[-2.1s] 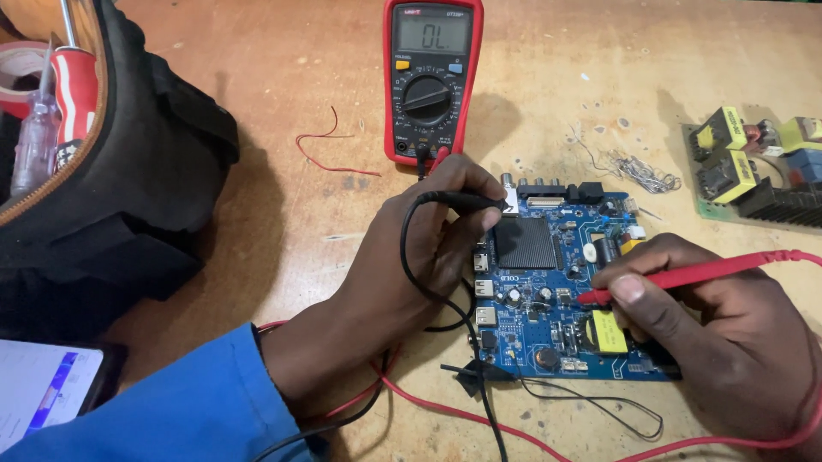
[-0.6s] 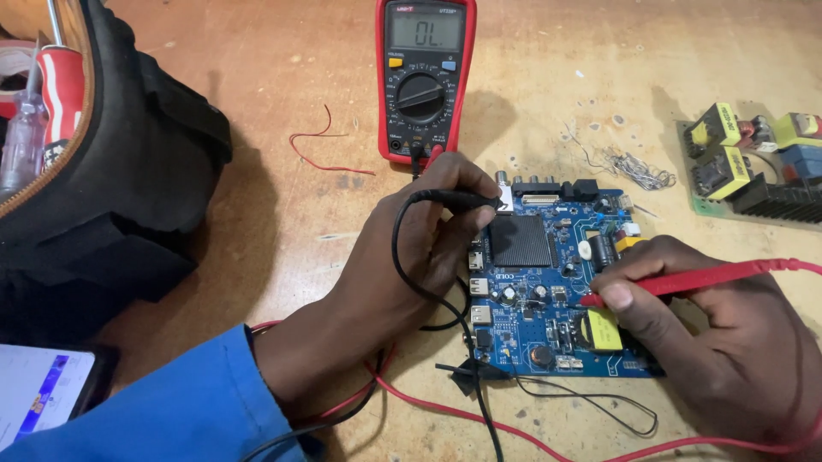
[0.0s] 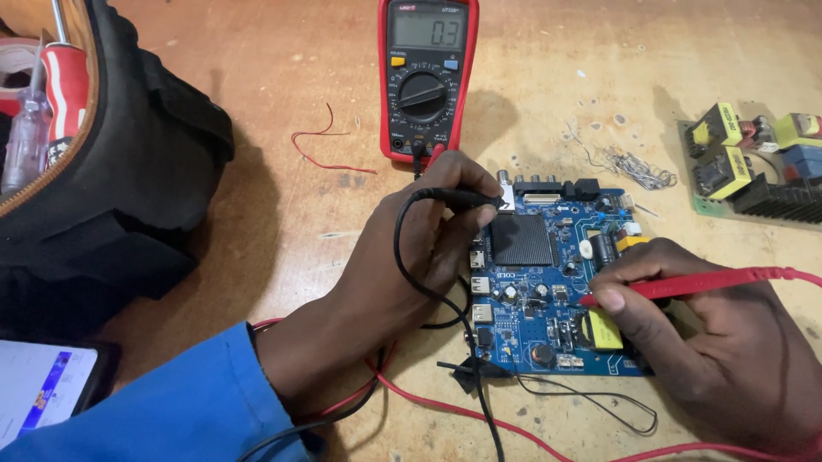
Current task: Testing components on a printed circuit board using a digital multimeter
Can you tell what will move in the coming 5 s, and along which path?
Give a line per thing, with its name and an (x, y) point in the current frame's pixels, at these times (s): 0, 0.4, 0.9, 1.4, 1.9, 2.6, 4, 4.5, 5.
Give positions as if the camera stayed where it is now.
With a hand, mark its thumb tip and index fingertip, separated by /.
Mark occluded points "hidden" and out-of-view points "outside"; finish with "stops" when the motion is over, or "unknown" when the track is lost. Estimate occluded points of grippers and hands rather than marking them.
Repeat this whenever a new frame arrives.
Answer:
red multimeter probe: (676, 286) (675, 286) (677, 291) (671, 286) (669, 282) (669, 283) (673, 267) stops
right hand: (608, 290)/(599, 299) (608, 289)/(597, 298) (613, 288)/(599, 294) (611, 283)/(595, 295) (605, 289)/(592, 293) (606, 289)/(592, 295) (621, 268)/(603, 281) (617, 265)/(598, 281) (613, 271)/(597, 281)

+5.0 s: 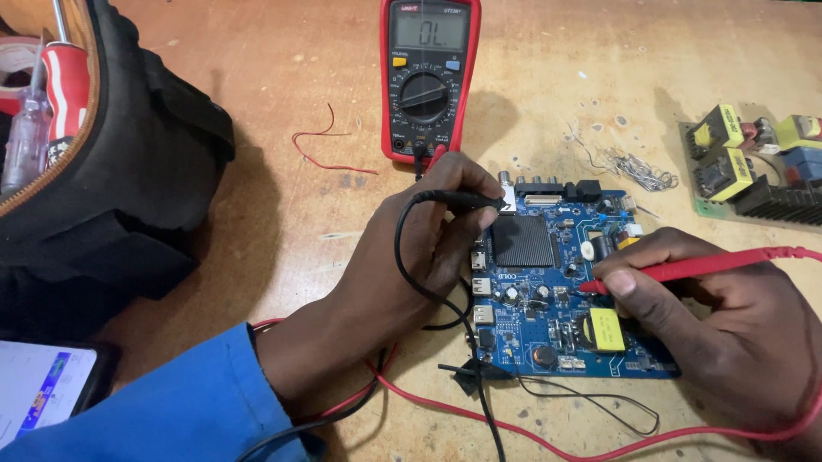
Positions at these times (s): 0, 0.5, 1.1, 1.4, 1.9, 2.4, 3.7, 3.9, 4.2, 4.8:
red multimeter probe: (674, 269) (674, 267) (675, 267) (675, 268) (676, 270) (677, 270) (732, 246) (745, 208) (712, 219) (751, 234)
black multimeter probe: (462, 200) (463, 201) (462, 201) (463, 201) (463, 201) (464, 201) (464, 201) (463, 202) (462, 203) (485, 224)
left hand: (488, 212)/(494, 202) (490, 213)/(493, 204) (487, 214)/(494, 203) (490, 213)/(493, 204) (489, 213)/(494, 203) (489, 212)/(493, 203) (486, 214)/(492, 203) (487, 215)/(492, 204) (485, 215)/(492, 205) (523, 237)/(525, 227)
right hand: (615, 272)/(599, 283) (615, 271)/(600, 282) (615, 271)/(600, 284) (616, 270)/(600, 284) (617, 271)/(602, 287) (617, 272)/(600, 285) (673, 242)/(653, 261) (693, 203)/(666, 212) (666, 217)/(641, 214) (692, 215)/(665, 253)

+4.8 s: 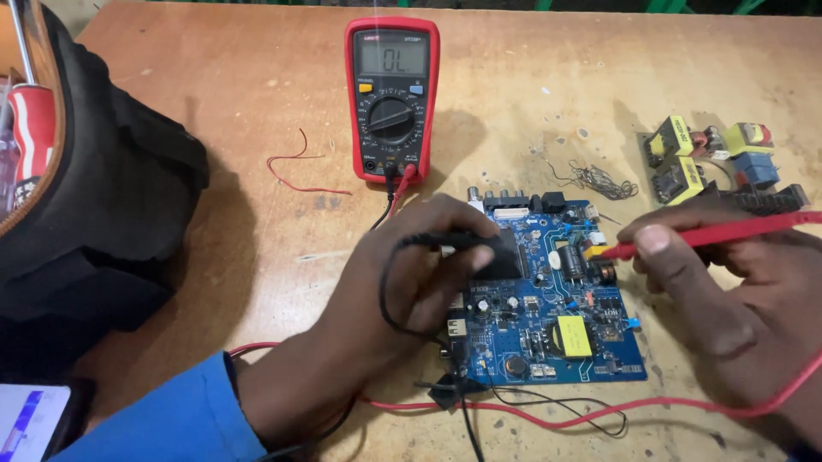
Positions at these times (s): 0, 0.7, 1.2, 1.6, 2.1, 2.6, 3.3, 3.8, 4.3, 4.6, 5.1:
red multimeter probe: (700, 237) (680, 269) (681, 278) (670, 293) (667, 281) (662, 286) (671, 287) (673, 291) (670, 296) stops
black multimeter probe: (453, 240) (563, 287) (557, 285) (556, 288) (552, 285) (551, 285) (551, 287) (549, 286) (549, 288) (548, 290) (545, 293)
left hand: (489, 251)/(492, 240) (581, 298)/(583, 285) (577, 295)/(576, 284) (573, 297)/(569, 290) (570, 293)/(568, 283) (568, 292)/(567, 284) (568, 293)/(564, 287) (566, 294)/(564, 285) (565, 294)/(561, 287) stops
right hand: (646, 222)/(627, 258) (630, 265)/(614, 287) (628, 270)/(618, 294) (607, 285)/(615, 308) (607, 281)/(602, 294) (610, 307)/(628, 328) (623, 276)/(606, 291) (622, 279)/(603, 291) (613, 287)/(599, 293) stops

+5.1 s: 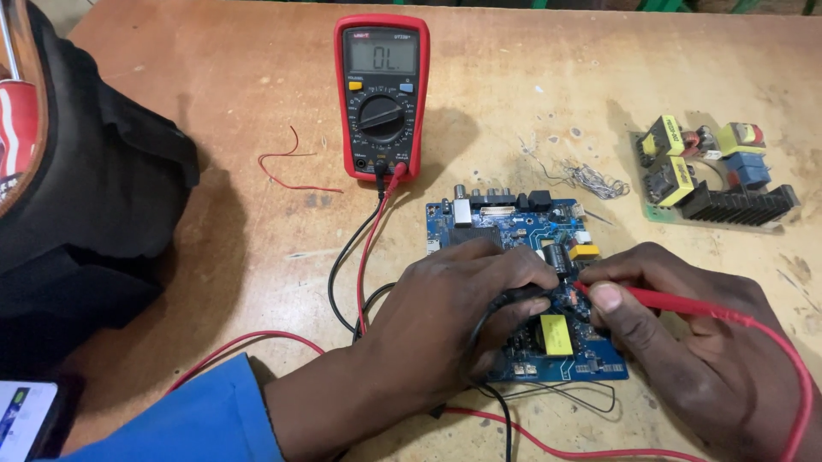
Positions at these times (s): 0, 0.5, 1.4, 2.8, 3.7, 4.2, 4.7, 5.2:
red multimeter probe: (655, 299) (657, 299) (668, 283) (679, 255) (633, 278) stops
black multimeter probe: (525, 293) (525, 291) (525, 289) (425, 201) (430, 203) stops
left hand: (540, 296)/(546, 291) (541, 296)/(544, 290) (542, 293)/(548, 291) (447, 213)/(448, 203) stops
right hand: (599, 285)/(584, 292) (604, 286)/(586, 289) (624, 274)/(594, 281) (646, 250)/(621, 245) (599, 275)/(575, 253) (598, 274)/(578, 254) (603, 270)/(585, 253) (602, 277)/(582, 256)

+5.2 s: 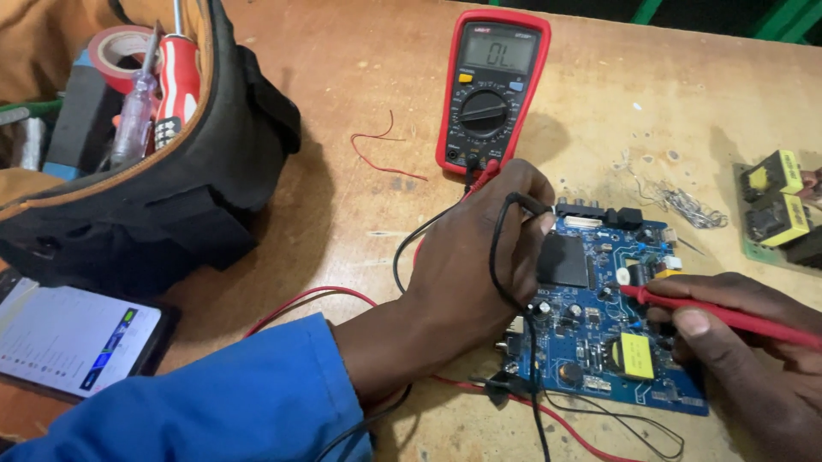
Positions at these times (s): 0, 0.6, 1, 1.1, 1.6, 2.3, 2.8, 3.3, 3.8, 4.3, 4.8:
red multimeter probe: (723, 316) (724, 318) (723, 318) (725, 318) (710, 320) (705, 314) (696, 317) (711, 314) (713, 315) (710, 314) (725, 254)
right hand: (683, 309)/(660, 284) (679, 306)/(656, 281) (675, 305)/(655, 277) (674, 304)/(653, 279) (693, 299)/(671, 282) (661, 296)/(637, 276) (654, 300)/(630, 274) (667, 299)/(648, 280) (666, 302)/(645, 285) (659, 310)/(643, 282) (679, 249)/(643, 249)

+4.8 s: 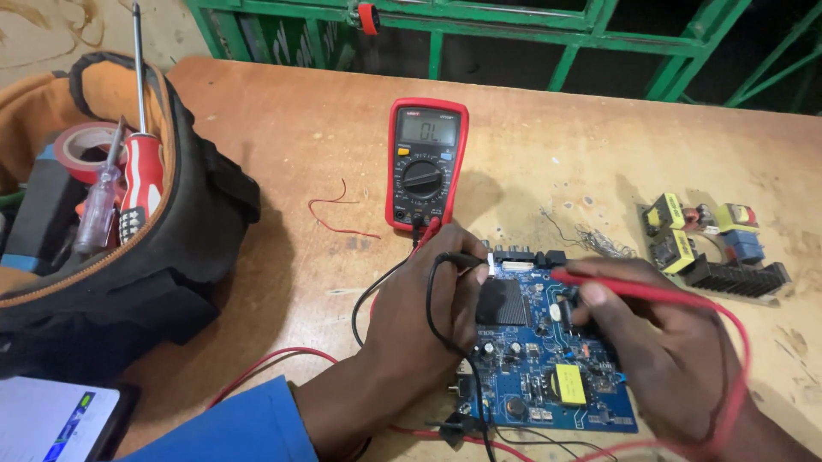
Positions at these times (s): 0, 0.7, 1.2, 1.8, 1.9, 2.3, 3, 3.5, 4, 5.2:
red multimeter probe: (629, 289) (609, 301) (612, 300) (613, 297) (613, 297) (613, 298) (618, 306) stops
black multimeter probe: (462, 261) (461, 259) (460, 260) (462, 258) (460, 258) (461, 259) (462, 259) (462, 260) (462, 259) (495, 282)
left hand: (474, 267)/(479, 267) (477, 267)/(479, 264) (475, 268)/(478, 264) (478, 266)/(479, 266) (477, 268)/(480, 265) (477, 267)/(480, 264) (479, 267)/(479, 263) (477, 266)/(480, 265) (479, 269)/(479, 265) (513, 294)/(516, 286)
right hand: (593, 287)/(568, 288) (563, 307)/(556, 301) (568, 310)/(557, 302) (568, 305)/(557, 298) (568, 303)/(557, 297) (569, 304)/(554, 296) (579, 319)/(561, 312) stops

